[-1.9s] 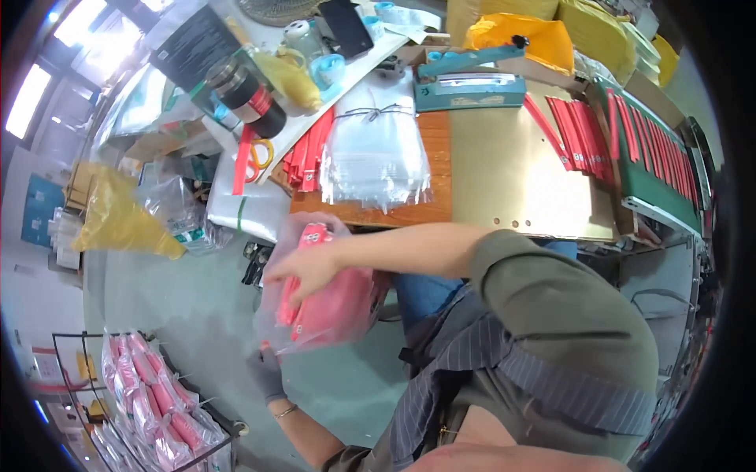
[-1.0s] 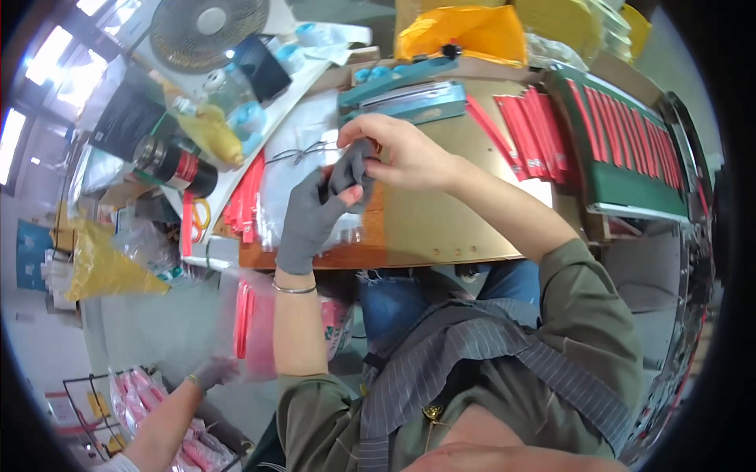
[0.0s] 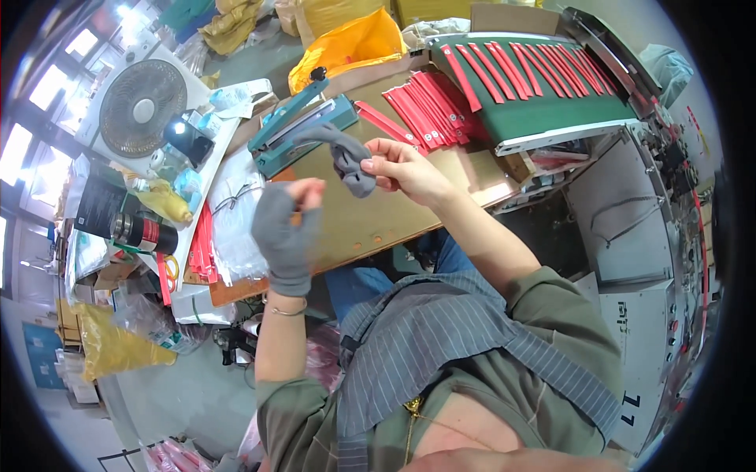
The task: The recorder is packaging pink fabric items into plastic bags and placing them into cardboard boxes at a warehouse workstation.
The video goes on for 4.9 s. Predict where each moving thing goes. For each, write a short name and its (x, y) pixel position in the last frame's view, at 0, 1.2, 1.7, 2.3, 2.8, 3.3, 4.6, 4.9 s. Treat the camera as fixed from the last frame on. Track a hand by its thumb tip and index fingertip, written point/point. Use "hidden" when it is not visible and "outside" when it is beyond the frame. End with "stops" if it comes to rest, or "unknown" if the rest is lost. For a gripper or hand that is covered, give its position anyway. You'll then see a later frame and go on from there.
loose grey glove: (347, 159) (318, 190) (322, 187) (333, 193) (335, 187) (271, 194) (277, 179) (283, 174)
left hand: (313, 184)/(307, 180) (311, 200)/(314, 201) (317, 204)/(318, 207) (313, 208)/(319, 211) (312, 199)/(321, 203) (271, 202)/(282, 204) (264, 194)/(270, 190) (313, 199)/(316, 199)
right hand: (364, 164)/(361, 160) (330, 196)/(336, 186) (338, 219)/(329, 206) (332, 213)/(326, 206) (338, 214)/(335, 194) (429, 153)/(414, 153) (376, 162)/(382, 157) (412, 101)/(439, 81)

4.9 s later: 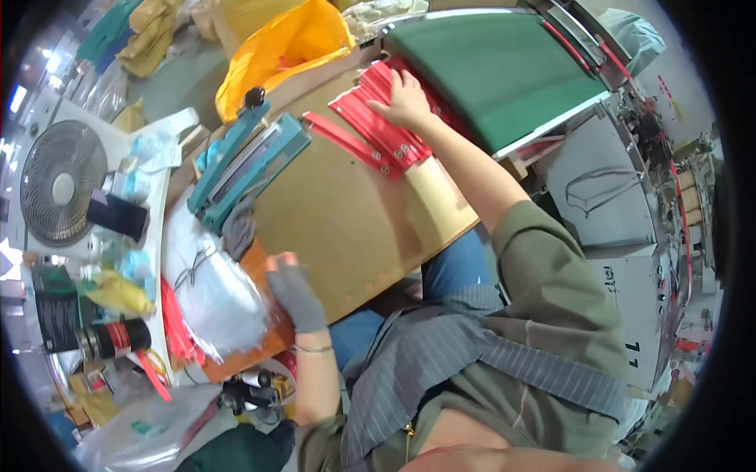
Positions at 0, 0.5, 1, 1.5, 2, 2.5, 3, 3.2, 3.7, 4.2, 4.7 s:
bunch of red sleeves: (380, 122) (367, 128) (335, 145) (359, 303) (362, 330) (381, 336) (415, 333) (407, 326) (391, 276) (430, 279) (391, 264)
small clear plastic bag: hidden hidden hidden hidden (205, 300) (262, 291) (323, 254) (343, 251) (388, 270) (431, 276) (394, 265)
left hand: (279, 254)/(281, 249) (332, 108)/(348, 117) (352, 196)/(317, 150) (338, 299)/(356, 262) (204, 274)/(196, 280) (262, 287)/(272, 292) (369, 268)/(353, 271) (351, 304)/(350, 313) (402, 313)/(388, 316) (383, 294)/(380, 294) (298, 220)/(305, 210)
right hand: (368, 106)/(396, 75) (351, 108)/(376, 121) (349, 188)/(332, 104) (310, 279)/(283, 246) (321, 277)/(312, 271) (320, 284)/(304, 271) (349, 261)/(321, 244) (386, 258)/(354, 253) (437, 308)/(428, 310) (441, 256)/(459, 259) (344, 168)/(316, 142)

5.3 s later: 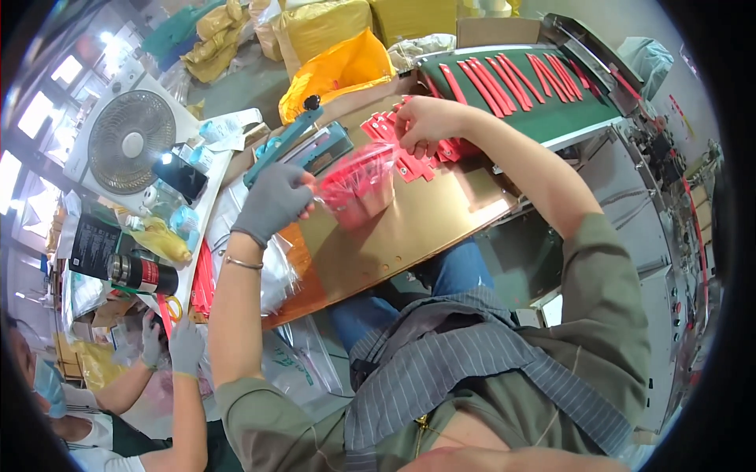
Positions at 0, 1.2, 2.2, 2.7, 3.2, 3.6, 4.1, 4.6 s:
bunch of red sleeves: (358, 185) (325, 202) (329, 214) stops
small clear plastic bag: (358, 181) (325, 202) (329, 214) stops
small clear plastic bag: hidden hidden (255, 265) (321, 255) (315, 168) (253, 253) (266, 264) (270, 269)
teal heat sealer lever: (282, 145) (283, 162) (283, 146) stops
left hand: (314, 185)/(317, 183) (309, 178)/(304, 187) (257, 265)/(259, 267) (282, 252)/(298, 236) (196, 329)/(186, 320) (224, 305)/(216, 302) (222, 245)/(227, 246) (228, 286)/(222, 282)
right hand: (405, 135)/(403, 132) (318, 119)/(323, 119) (388, 209)/(382, 208) (350, 235)/(357, 232) (343, 144)/(343, 149) (238, 204)/(249, 204) (285, 245)/(291, 237) (248, 232)/(247, 230)

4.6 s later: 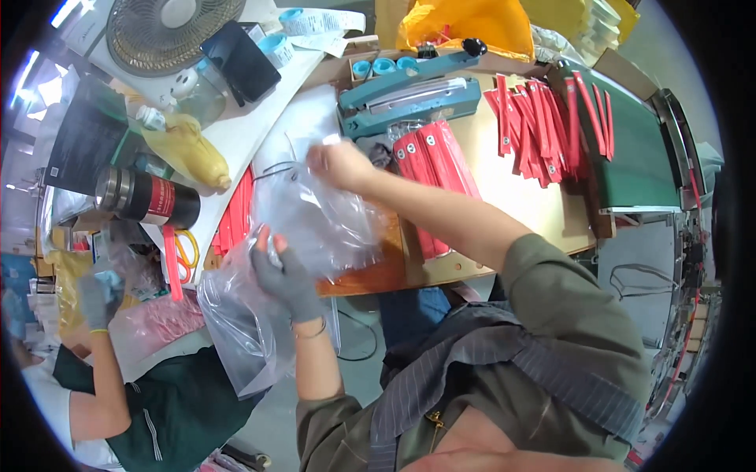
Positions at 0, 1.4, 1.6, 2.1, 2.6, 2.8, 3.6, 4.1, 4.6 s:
small clear plastic bag: (325, 212) (475, 144) (479, 138) (489, 120) (471, 199) (517, 198) (562, 226) (580, 152) (572, 166)
bunch of red sleeves: (532, 130) (518, 133) (520, 128) (557, 154) (539, 294) (546, 306) (578, 245) (595, 168) (603, 185)
left hand: (283, 237)/(273, 227) (506, 93)/(502, 109) (519, 107)/(506, 102) (547, 198)/(537, 142) (504, 193)/(499, 170) (569, 268)/(576, 238) (573, 181)/(565, 177) (567, 120)/(558, 119) (579, 139)/(571, 137)
right hand: (320, 164)/(317, 160) (521, 106)/(524, 121) (523, 108)/(504, 113) (568, 170)/(563, 112) (546, 224)/(516, 198) (546, 241)/(531, 198) (613, 215)/(618, 208) (631, 135)/(627, 127) (628, 136)/(630, 112)

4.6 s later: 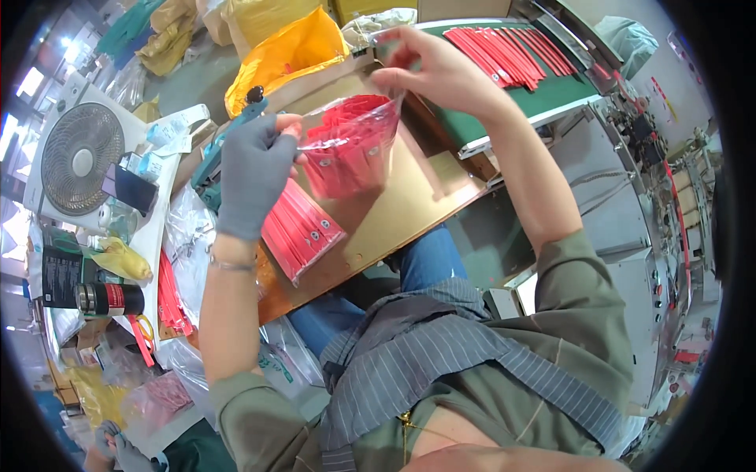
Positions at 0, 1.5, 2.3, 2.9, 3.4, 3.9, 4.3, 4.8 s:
bunch of red sleeves: (298, 229) (298, 229) (210, 356) (240, 410) (301, 376) (260, 381) hidden hidden
small clear plastic bag: (298, 229) (298, 229) (210, 356) (240, 410) (301, 376) hidden hidden hidden
small clear plastic bag: (348, 144) (286, 208) (214, 336) (246, 395) (309, 363) hidden hidden hidden
bunch of red sleeves: (348, 149) (280, 203) (201, 355) (237, 406) (300, 373) (262, 379) hidden hidden
teal heat sealer lever: (221, 144) (232, 154) (228, 142) stops
large clear bag with green print: (278, 360) (278, 360) (218, 396) (239, 419) (255, 424) (248, 402) (237, 370) (235, 374)
left hand: (298, 130)/(303, 130) (258, 182)/(252, 186) (196, 387)/(180, 399) outside/(244, 464) (255, 464)/(250, 454) (228, 450)/(231, 441) (201, 421)/(200, 417) (159, 382)/(152, 384)
right hand: (380, 74)/(382, 48) (260, 111)/(271, 102) (203, 348)/(182, 314) (242, 386)/(225, 387) (290, 362)/(282, 364) (232, 422)/(237, 408) (326, 300)/(320, 284) (426, 137)/(428, 128)

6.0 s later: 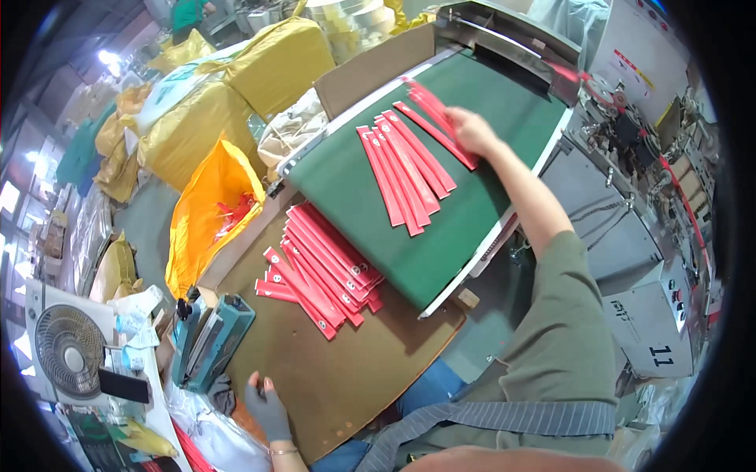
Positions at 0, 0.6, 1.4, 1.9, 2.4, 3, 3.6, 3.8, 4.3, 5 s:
bunch of red sleeves: (323, 269) (311, 276) (265, 327) (285, 372) (369, 413) (381, 402) (379, 391) (380, 394) (353, 436) (344, 458)
single red sleeve: hidden hidden (190, 313) (325, 462) (284, 416) (319, 386) hidden hidden hidden hidden
small crumpled blue scrap: hidden (273, 231) (251, 259) (260, 249) (260, 249) (260, 249) (255, 242) hidden hidden hidden
small clear plastic bag: hidden hidden hidden hidden hidden hidden hidden hidden (223, 442) (245, 440)
left hand: (266, 383)/(257, 377) (292, 274)/(271, 287) (281, 361)/(264, 334) (285, 388)/(278, 356) (316, 423)/(327, 406) (314, 391)/(314, 389) (259, 244)/(242, 227) (211, 238)/(196, 225) (209, 449)/(204, 445) (270, 452)/(274, 445)
right hand: (450, 123)/(444, 115) (298, 237)/(328, 211) (265, 353)/(257, 313) (269, 417)/(252, 350) (327, 383)/(321, 377) (346, 369)/(327, 354) (358, 357)/(351, 351) (353, 357)/(349, 350) (304, 411)/(304, 407) (286, 438)/(281, 432)

